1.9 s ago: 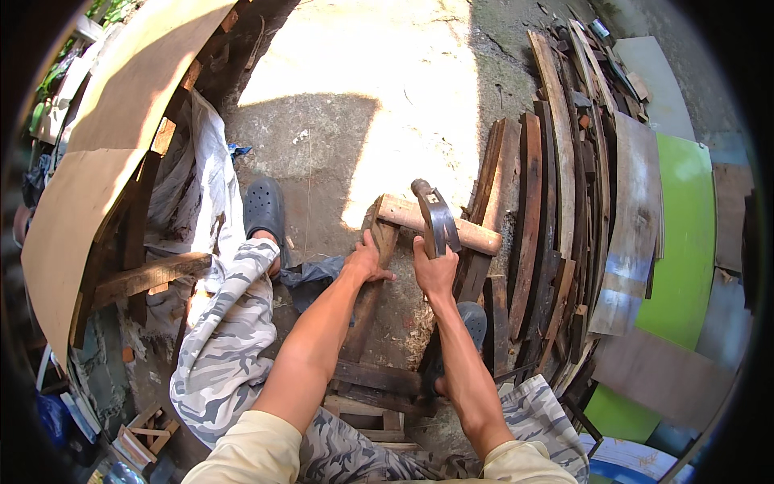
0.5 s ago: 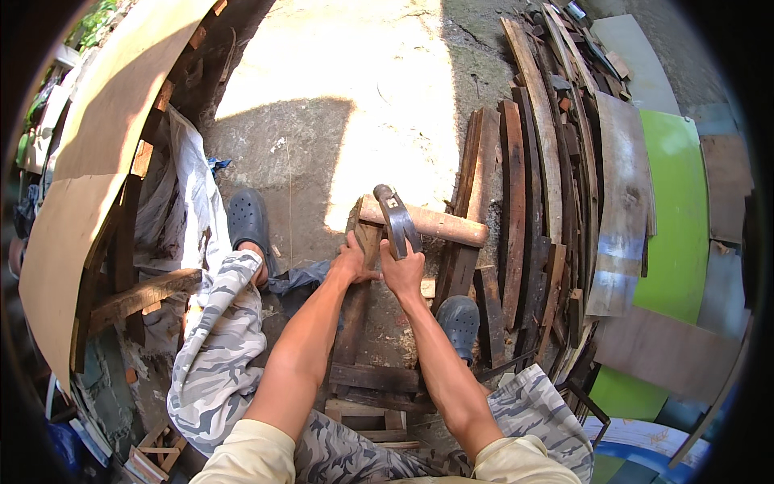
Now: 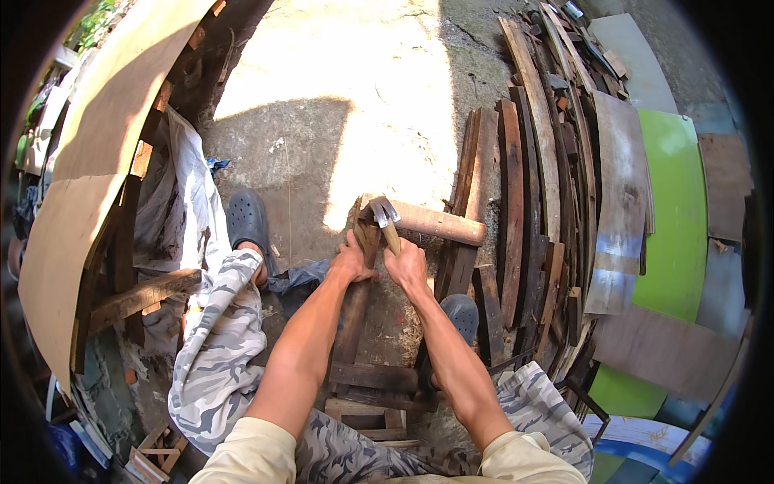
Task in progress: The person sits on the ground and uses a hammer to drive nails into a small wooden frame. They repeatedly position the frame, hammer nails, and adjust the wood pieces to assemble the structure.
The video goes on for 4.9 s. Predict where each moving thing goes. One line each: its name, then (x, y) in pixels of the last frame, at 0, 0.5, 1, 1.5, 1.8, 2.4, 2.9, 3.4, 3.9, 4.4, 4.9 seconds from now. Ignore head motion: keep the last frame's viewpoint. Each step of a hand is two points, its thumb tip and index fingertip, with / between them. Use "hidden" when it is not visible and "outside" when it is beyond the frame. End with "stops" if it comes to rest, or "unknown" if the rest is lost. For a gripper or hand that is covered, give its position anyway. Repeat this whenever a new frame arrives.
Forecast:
claw hammer with wooden handle: (387, 225) (400, 230) (395, 228) (416, 242) (403, 311) (387, 345) (389, 345) (388, 331) (376, 338) stops
right hand: (390, 249)/(395, 250) (390, 245)/(393, 244) (391, 249)/(396, 251) (410, 271)/(417, 271) (391, 333)/(397, 342) (378, 365)/(378, 372) (381, 364)/(382, 371) (380, 348)/(381, 349) (381, 349)/(382, 350) (382, 349)/(392, 344) (380, 353)/(391, 346)

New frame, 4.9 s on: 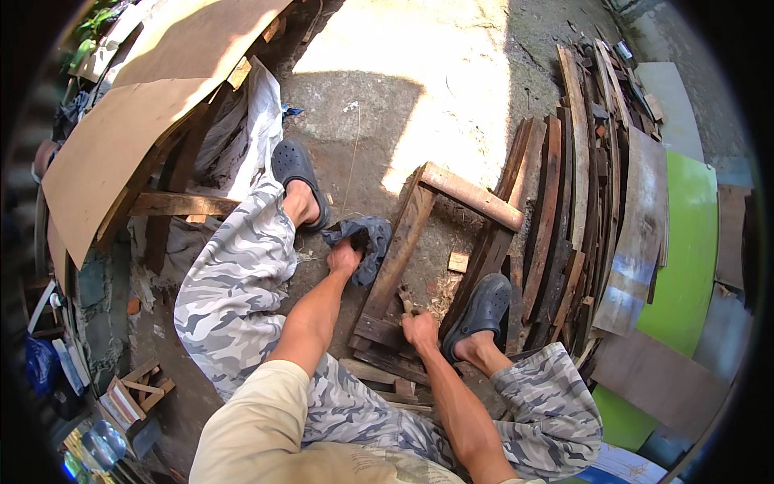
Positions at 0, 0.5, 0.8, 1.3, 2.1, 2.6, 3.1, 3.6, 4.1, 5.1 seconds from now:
claw hammer with wooden handle: (406, 305) (405, 302) (406, 303) (406, 303) (407, 300) (408, 300) (409, 303) (407, 299) (417, 303) (406, 288)
left hand: (362, 247)/(351, 237) (355, 250)/(349, 238) (357, 244)/(349, 239) (363, 236)/(353, 240) (353, 236)/(349, 233) (348, 231)/(348, 232) (363, 232)/(354, 234) (349, 235)/(348, 233) (350, 228)/(343, 225) (354, 260)/(346, 264)
right hand: (405, 315)/(415, 312) (405, 314)/(414, 311) (403, 314)/(414, 311) (404, 314)/(414, 311) (406, 307)/(416, 306) (406, 307)/(417, 307) (408, 309)/(418, 311) (412, 305)/(416, 309) (429, 304)/(432, 306) (410, 293)/(415, 294)

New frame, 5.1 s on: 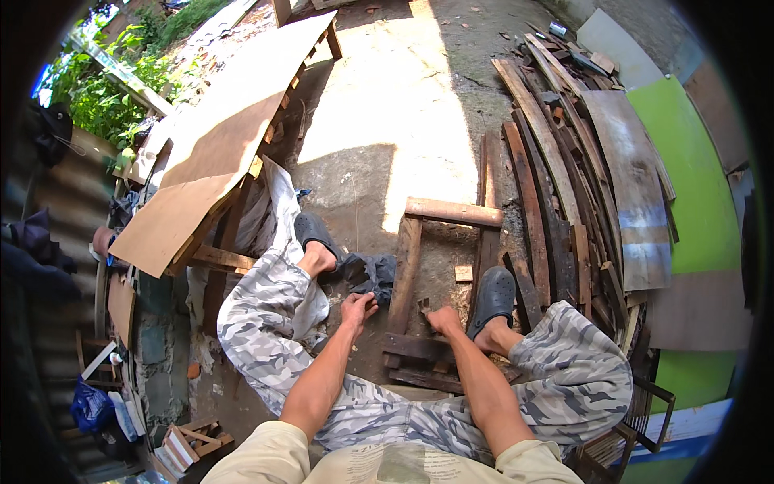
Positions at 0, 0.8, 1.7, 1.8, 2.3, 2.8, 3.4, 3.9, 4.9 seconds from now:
claw hammer with wooden handle: (427, 313) (436, 326) (425, 331) (425, 332) (427, 331) (451, 247) (428, 217) stops
small metal nail: (369, 299) (412, 215) (411, 212) (412, 212) (410, 214) (415, 214) stops
left hand: (370, 293)/(365, 297) (409, 221)/(407, 221) (413, 212)/(410, 212) (413, 212)/(411, 212) (412, 216)/(410, 214) stops
right hand: (430, 316)/(437, 318) (428, 340)/(431, 342) (422, 340)/(425, 344) (421, 341)/(424, 345) (422, 339)/(429, 344) (438, 269)/(449, 262) (423, 233)/(431, 231) (425, 234)/(432, 232) (428, 243)/(434, 238)

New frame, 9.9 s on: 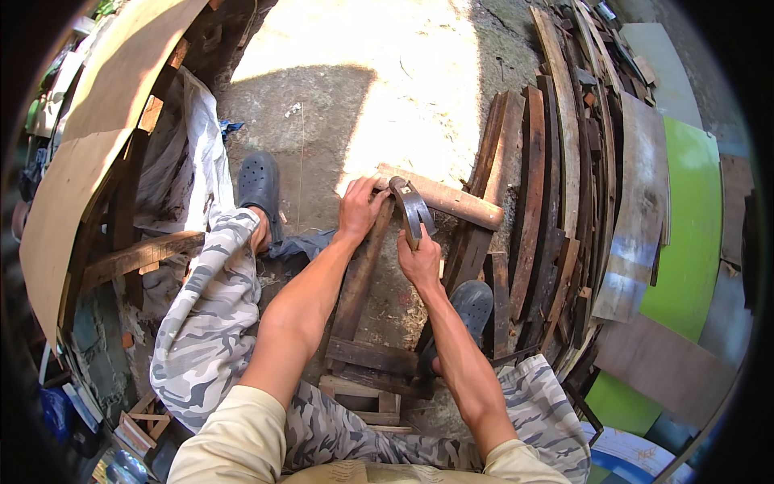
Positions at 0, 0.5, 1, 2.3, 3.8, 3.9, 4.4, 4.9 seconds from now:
left hand: (384, 195)/(379, 179) (386, 260)/(354, 216) (383, 270)/(357, 218) stops

